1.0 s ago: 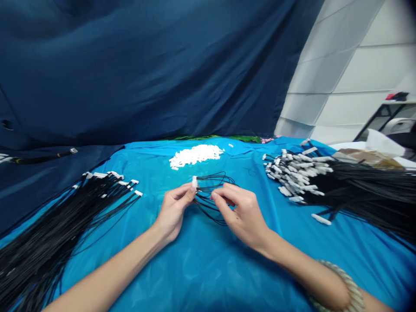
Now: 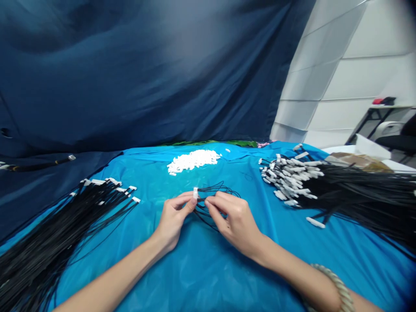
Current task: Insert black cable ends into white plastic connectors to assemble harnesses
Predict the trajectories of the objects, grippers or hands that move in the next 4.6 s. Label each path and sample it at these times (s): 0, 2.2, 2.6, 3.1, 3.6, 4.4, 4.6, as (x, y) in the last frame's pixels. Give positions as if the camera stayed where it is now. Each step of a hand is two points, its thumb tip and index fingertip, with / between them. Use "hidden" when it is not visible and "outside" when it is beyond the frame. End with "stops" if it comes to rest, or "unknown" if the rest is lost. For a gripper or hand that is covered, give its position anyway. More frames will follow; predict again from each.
black cable bundle with white end connector: hidden hidden hidden hidden (58, 207) (212, 208) (232, 220)
left hand: (198, 201)/(202, 195) (204, 206)/(208, 202) (132, 197)/(136, 189) (94, 194)/(98, 192) (88, 177)/(87, 176) (172, 155)/(172, 149) (175, 185)/(177, 183)
right hand: (209, 205)/(205, 211) outside (285, 195)/(275, 190) (193, 210)/(194, 211) (200, 206)/(197, 209) (208, 229)/(193, 208) (231, 232)/(227, 232)

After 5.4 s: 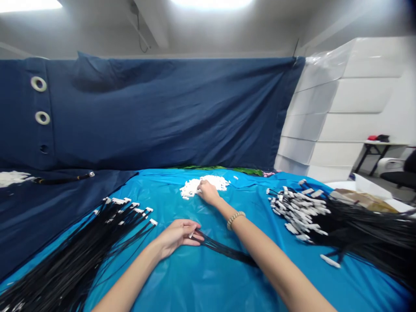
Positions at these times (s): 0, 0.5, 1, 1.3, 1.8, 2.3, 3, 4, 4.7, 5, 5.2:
black cable bundle with white end connector: (229, 251) (233, 254) (238, 256) (238, 256) (238, 256) (248, 266) (230, 291) (229, 286) stops
small white plastic connector: hidden (197, 197) (197, 220) (198, 223) (197, 224) (197, 218) (200, 223) (201, 219) (203, 222) stops
right hand: (196, 192)/(196, 187) (197, 199)/(197, 198) (201, 218)/(196, 217) (200, 219)/(194, 219) (199, 220)/(193, 217) (206, 239)/(207, 245) (204, 238)/(206, 245) (235, 203)/(232, 197) (217, 220)/(214, 223) stops

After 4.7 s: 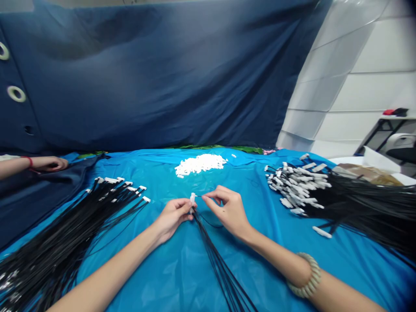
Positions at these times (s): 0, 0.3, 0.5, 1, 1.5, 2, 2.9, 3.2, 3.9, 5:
right hand: (205, 196)/(202, 200) (205, 196)/(203, 200) (205, 197)/(203, 200) (205, 197)/(203, 201) (206, 199)/(201, 200) (207, 199)/(202, 200) (204, 203)/(203, 207) (203, 202)/(202, 207) (204, 222)/(198, 223) (209, 199)/(204, 199)

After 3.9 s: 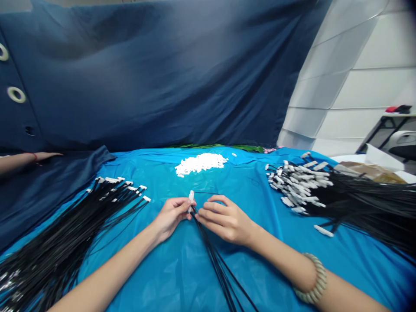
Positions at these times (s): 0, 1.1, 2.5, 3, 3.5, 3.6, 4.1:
small white plastic connector: (192, 196) (194, 197) (195, 199) (197, 203) (190, 194) (189, 194) (193, 198)
left hand: (194, 202)/(197, 204) (195, 204)/(199, 206) (196, 205)/(200, 207) (200, 210)/(203, 211) (193, 201)/(196, 202) (193, 201)/(196, 202) (196, 206)/(199, 208)
right hand: (204, 221)/(198, 223) (209, 198)/(203, 198) (208, 199)/(208, 204) (206, 201)/(210, 208) (208, 218)/(202, 217) (207, 216)/(201, 217) (203, 215)/(198, 218)

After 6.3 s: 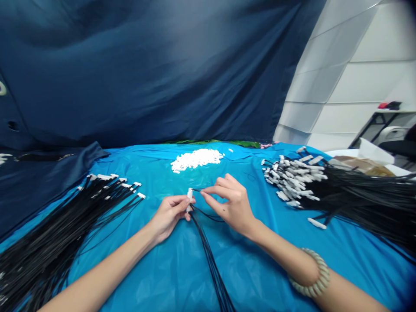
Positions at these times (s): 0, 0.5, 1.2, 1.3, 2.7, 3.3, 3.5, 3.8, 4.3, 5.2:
small white plastic connector: (190, 193) (190, 194) (190, 195) (190, 195) (189, 193) (189, 193) (190, 194) (189, 193) (189, 192) (194, 200)
left hand: (192, 200)/(196, 201) (192, 200)/(196, 201) (193, 201)/(197, 202) (193, 201)/(197, 203) (191, 201)/(195, 201) (191, 200)/(195, 201) (193, 201)/(196, 202) (192, 200)/(195, 200) (190, 199)/(194, 199) (197, 208)/(201, 208)
right hand: (204, 193)/(202, 195) (204, 194)/(203, 198) (203, 194)/(203, 199) (202, 193)/(203, 198) (198, 217)/(196, 218) (237, 163)/(231, 160) (236, 165)/(232, 157) (208, 193)/(203, 197) (210, 193)/(207, 199) (204, 202)/(202, 208)

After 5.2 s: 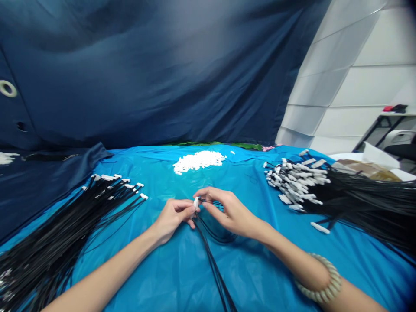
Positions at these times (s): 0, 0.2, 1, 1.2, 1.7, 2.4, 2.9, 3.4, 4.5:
small white plastic connector: (196, 202) (195, 199) (189, 192) (189, 192) (188, 191) (190, 193) (190, 193) (189, 193) (192, 197)
left hand: (199, 209)/(203, 210) (197, 206)/(201, 207) (192, 201)/(195, 200) (192, 201)/(195, 200) (191, 200)/(194, 201) (194, 201)/(197, 202) (193, 201)/(196, 201) (193, 200)/(196, 200) (195, 204)/(198, 205)
right hand: (206, 204)/(204, 209) (206, 203)/(201, 202) (200, 213)/(193, 213) (198, 214)/(193, 214) (208, 200)/(203, 200) (212, 195)/(209, 198) (215, 192)/(212, 197) (213, 193)/(212, 200) (205, 211)/(195, 206)

